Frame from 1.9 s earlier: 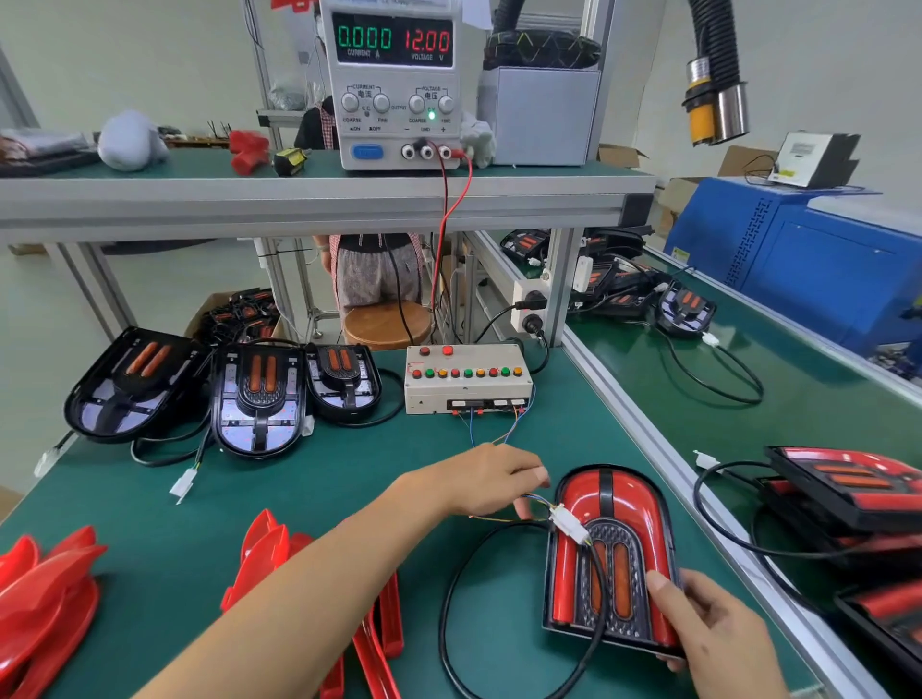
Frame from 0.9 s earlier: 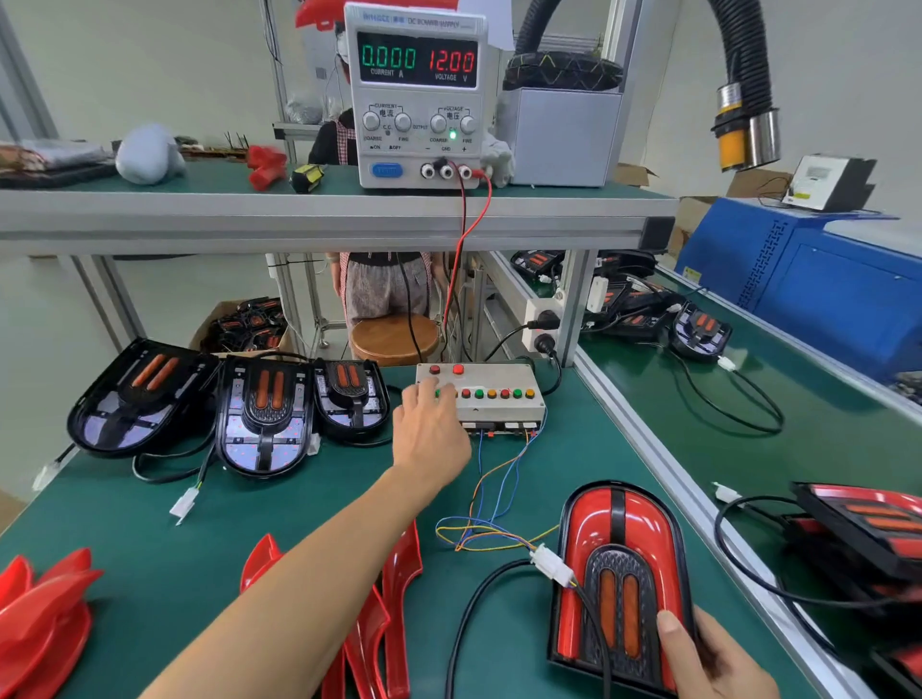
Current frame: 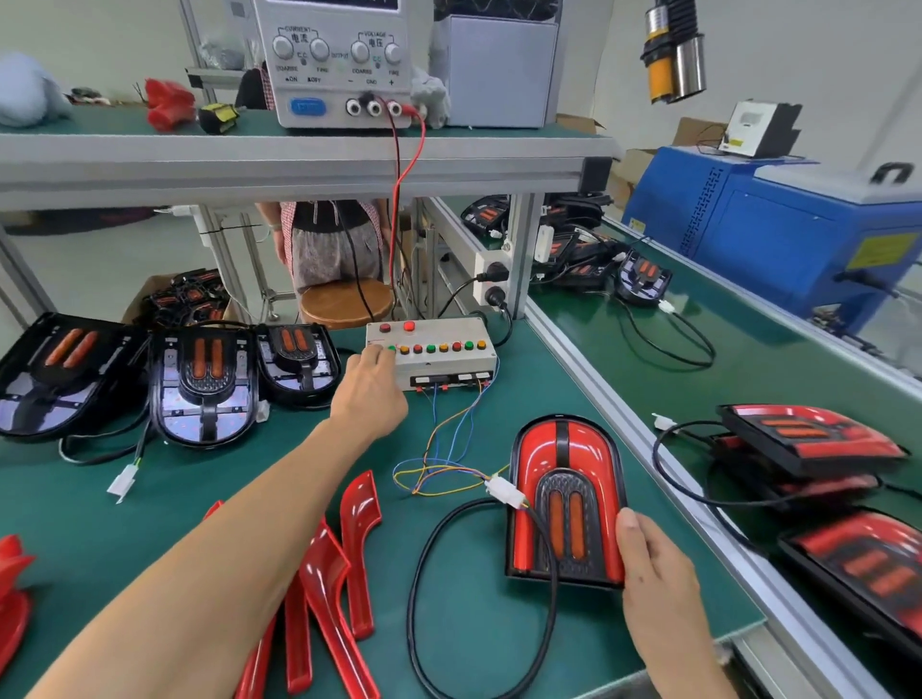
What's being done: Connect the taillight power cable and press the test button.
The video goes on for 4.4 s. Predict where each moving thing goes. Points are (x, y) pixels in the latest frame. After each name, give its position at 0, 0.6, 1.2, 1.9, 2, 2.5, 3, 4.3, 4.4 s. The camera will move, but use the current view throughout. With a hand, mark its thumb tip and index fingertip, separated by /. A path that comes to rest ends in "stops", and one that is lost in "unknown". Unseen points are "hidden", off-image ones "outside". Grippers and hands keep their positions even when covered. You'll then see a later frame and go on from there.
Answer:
left hand: (388, 388)/(385, 356) (387, 388)/(393, 352) (395, 394)/(400, 348) (394, 391)/(401, 342) (393, 391)/(401, 344) (444, 389)/(457, 342) (446, 383)/(464, 342) (480, 483)/(501, 460) (486, 491)/(499, 471)
right hand: (626, 515)/(590, 529) (623, 516)/(586, 534) (621, 518)/(586, 530) (626, 521)/(593, 523) (626, 520)/(590, 528) (621, 519)/(583, 531) (624, 519)/(590, 523) (625, 514)/(603, 496) (622, 514)/(599, 499)

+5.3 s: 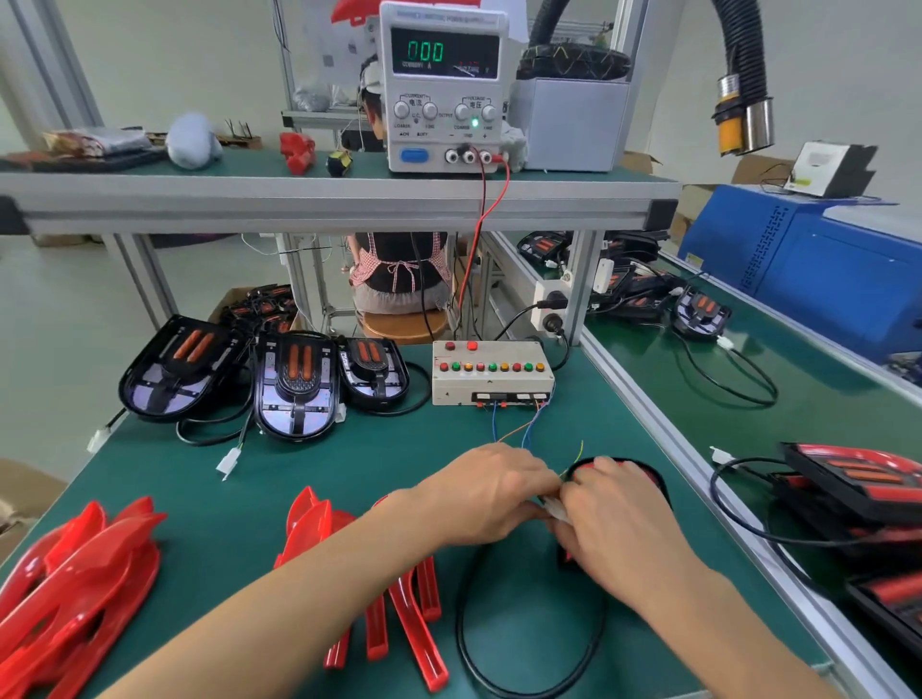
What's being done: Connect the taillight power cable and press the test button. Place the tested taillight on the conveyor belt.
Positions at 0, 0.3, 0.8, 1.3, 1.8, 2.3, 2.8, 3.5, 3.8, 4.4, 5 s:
red and black taillight with cable: (622, 497) (622, 497) (622, 497) (633, 521) (643, 537) (735, 609) (888, 672) outside outside outside hidden
white test connector with coloured wires: (545, 503) (534, 505) (524, 508) (514, 510) (505, 513) stops
left hand: (544, 501)/(543, 487) (527, 495)/(530, 497) (535, 502)/(518, 492) (580, 526)/(548, 515) (578, 535)/(574, 511) (631, 591)/(648, 495) (760, 598)/(746, 550) (880, 638)/(840, 603) outside/(884, 661) outside/(746, 673) (402, 504)/(413, 490)
right hand: (543, 516)/(566, 520) (547, 520)/(570, 530) (704, 579)/(727, 595) (660, 485)/(658, 492) (673, 459)/(628, 489) (706, 531)/(647, 528) (846, 557)/(782, 545) outside outside outside (553, 537)/(555, 527)

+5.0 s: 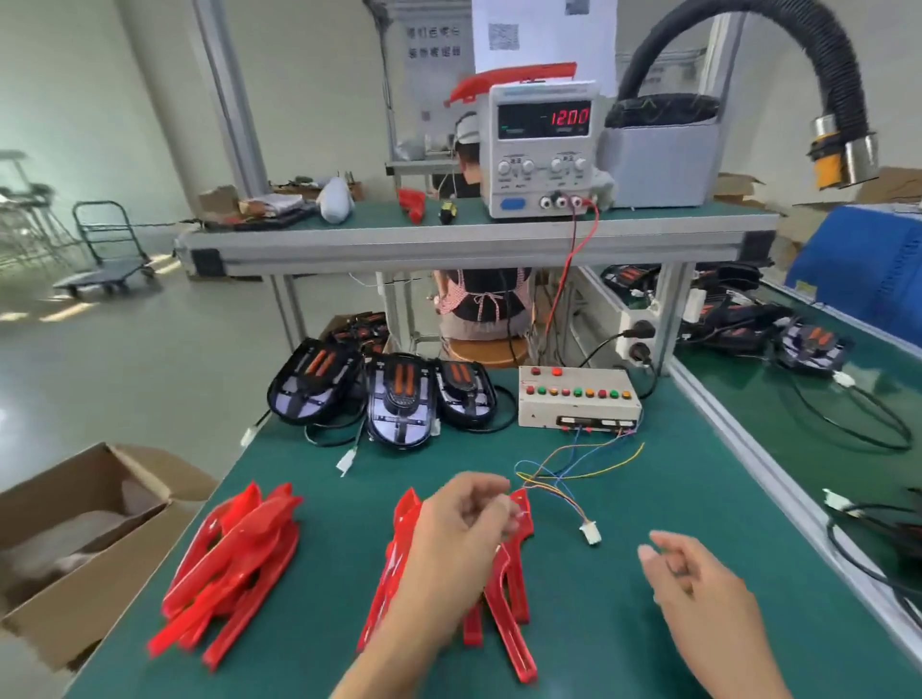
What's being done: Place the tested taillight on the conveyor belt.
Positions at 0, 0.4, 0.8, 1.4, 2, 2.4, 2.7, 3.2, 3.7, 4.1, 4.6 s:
black taillight base with orange strips: (401, 399) (401, 399) (401, 400) (397, 404) (382, 398) (395, 358) (419, 388) (437, 421) (480, 423) (585, 501) (640, 604)
left hand: (499, 505)/(509, 492) (381, 418)/(351, 413) (372, 425)/(364, 427) (350, 426)/(356, 437) (351, 442)/(366, 445) (354, 371)/(369, 368) (369, 389)/(388, 383) (380, 410)/(401, 399) (417, 412)/(439, 402) (508, 491)/(536, 483) (598, 492)/(622, 495)
right hand: (639, 556)/(642, 547) (626, 552)/(621, 558) (624, 553)/(621, 565) (625, 552)/(621, 565) (623, 553)/(620, 567) (623, 554)/(622, 570) (624, 553)/(623, 570) (624, 554)/(621, 570) (627, 554)/(623, 569) (725, 522)/(723, 482) (688, 535)/(640, 510)

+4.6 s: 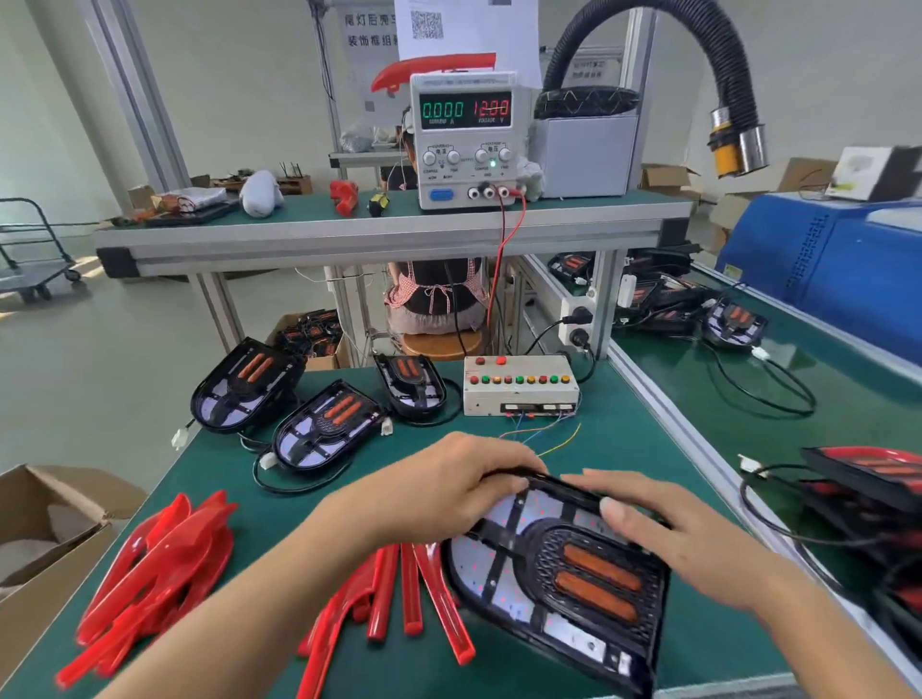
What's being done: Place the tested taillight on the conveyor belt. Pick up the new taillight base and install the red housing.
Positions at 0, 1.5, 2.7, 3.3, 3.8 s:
black taillight base with orange strips: (565, 576) (557, 557) (554, 558) (548, 565) (551, 569)
curved red housing piece: (439, 594) (402, 613) (585, 510) (572, 513) (574, 527)
left hand: (520, 473)/(544, 475) (434, 595)/(407, 607) (541, 506)/(526, 543) (535, 458)/(514, 494) (528, 445)/(522, 469)
right hand: (600, 506)/(562, 488) (600, 548)/(618, 606) (580, 521)/(568, 550) (570, 521)/(559, 528) (571, 551)/(577, 509)

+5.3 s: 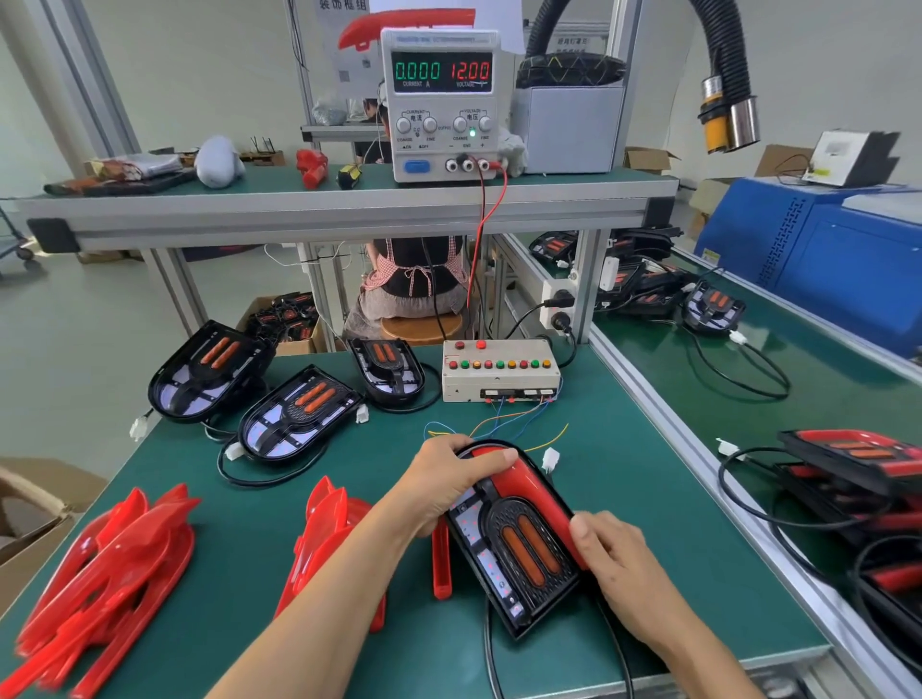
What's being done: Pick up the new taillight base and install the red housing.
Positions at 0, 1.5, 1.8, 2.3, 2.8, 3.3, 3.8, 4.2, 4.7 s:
left hand: (516, 459)/(497, 462) (507, 457)/(493, 458) (515, 453)/(498, 466) (512, 460)/(498, 467) (512, 455)/(503, 463) (502, 454)/(504, 473) (516, 452)/(518, 466) (511, 466)/(514, 470) (510, 465)/(510, 467)
right hand: (576, 516)/(572, 558) (559, 529)/(536, 511) (559, 532)/(536, 513) (557, 534)/(537, 510) (570, 509)/(542, 528) (517, 459)/(512, 495) (519, 447)/(493, 460) (562, 504)/(539, 518) (562, 534)/(542, 519)

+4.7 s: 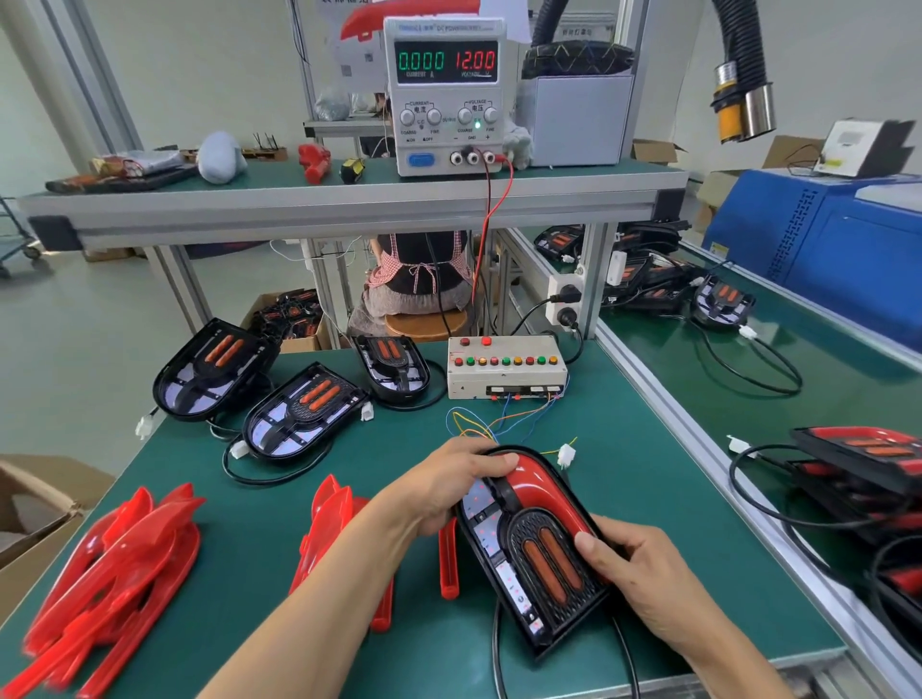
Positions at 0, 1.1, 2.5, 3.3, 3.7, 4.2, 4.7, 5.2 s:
black taillight base with orange strips: (534, 548) (550, 539) (551, 541) (552, 530) stops
curved red housing piece: (556, 502) (556, 489) (562, 496) (566, 487) stops
curved red housing piece: (111, 582) (111, 582) (129, 528) (519, 521) (517, 528) (521, 516) stops
left hand: (517, 464)/(517, 465) (197, 580)/(194, 581) (88, 554)/(98, 535) (508, 543)/(509, 528) (517, 520)/(497, 526) (527, 501)/(502, 472) (513, 494)/(489, 471) (533, 505)/(507, 484)
right hand: (571, 535)/(551, 519) (582, 528)/(579, 518) (585, 529)/(573, 526) (589, 520)/(574, 524) (589, 521)/(575, 522) (587, 520)/(574, 519) stops

